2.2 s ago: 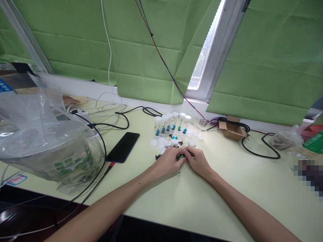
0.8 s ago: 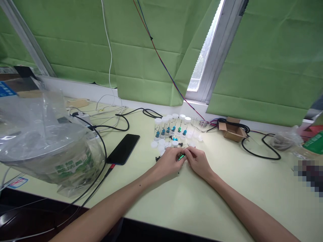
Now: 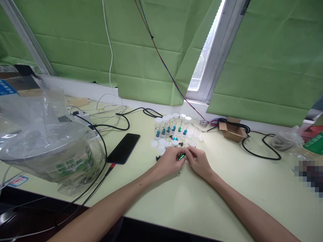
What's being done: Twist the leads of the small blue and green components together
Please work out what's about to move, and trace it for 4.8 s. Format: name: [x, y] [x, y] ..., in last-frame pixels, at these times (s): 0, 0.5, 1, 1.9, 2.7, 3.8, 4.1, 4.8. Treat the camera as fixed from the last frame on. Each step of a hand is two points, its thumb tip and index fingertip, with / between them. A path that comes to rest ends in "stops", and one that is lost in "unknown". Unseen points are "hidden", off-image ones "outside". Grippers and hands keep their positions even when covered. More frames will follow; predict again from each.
right hand: [185, 150]/[183, 155] [185, 150]/[183, 157] [185, 150]/[183, 157] [185, 150]/[184, 158] [184, 151]/[184, 158] [186, 149]/[185, 154] [186, 148]/[190, 158] [186, 149]/[183, 149]

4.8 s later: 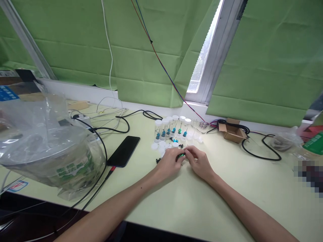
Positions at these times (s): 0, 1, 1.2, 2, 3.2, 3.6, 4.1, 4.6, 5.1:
right hand: [186, 151]/[184, 151] [186, 151]/[182, 153] [186, 151]/[185, 157] [186, 151]/[182, 155] [186, 151]/[185, 156] [186, 150]/[186, 157] [186, 151]/[186, 157] [186, 151]/[182, 151] [186, 151]/[186, 158]

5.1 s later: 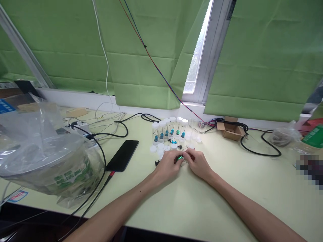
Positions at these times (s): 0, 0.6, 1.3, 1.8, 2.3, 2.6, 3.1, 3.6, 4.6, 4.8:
right hand: [184, 152]/[185, 160] [185, 151]/[182, 154] [185, 150]/[188, 161] [185, 151]/[180, 153] [185, 152]/[188, 161] [185, 151]/[188, 161] [184, 152]/[182, 156] [184, 151]/[188, 161] [184, 152]/[180, 155] [184, 152]/[182, 158]

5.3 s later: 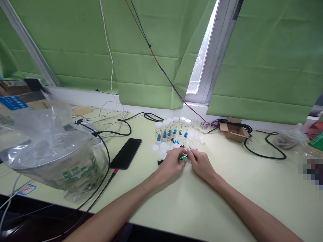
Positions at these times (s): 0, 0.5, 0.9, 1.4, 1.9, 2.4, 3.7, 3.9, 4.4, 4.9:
right hand: [188, 150]/[190, 161] [188, 149]/[192, 160] [186, 152]/[184, 153] [187, 152]/[185, 156] [185, 153]/[184, 154] [186, 152]/[192, 162] [186, 151]/[189, 160] [185, 153]/[184, 155] [186, 152]/[190, 161] [185, 153]/[185, 157]

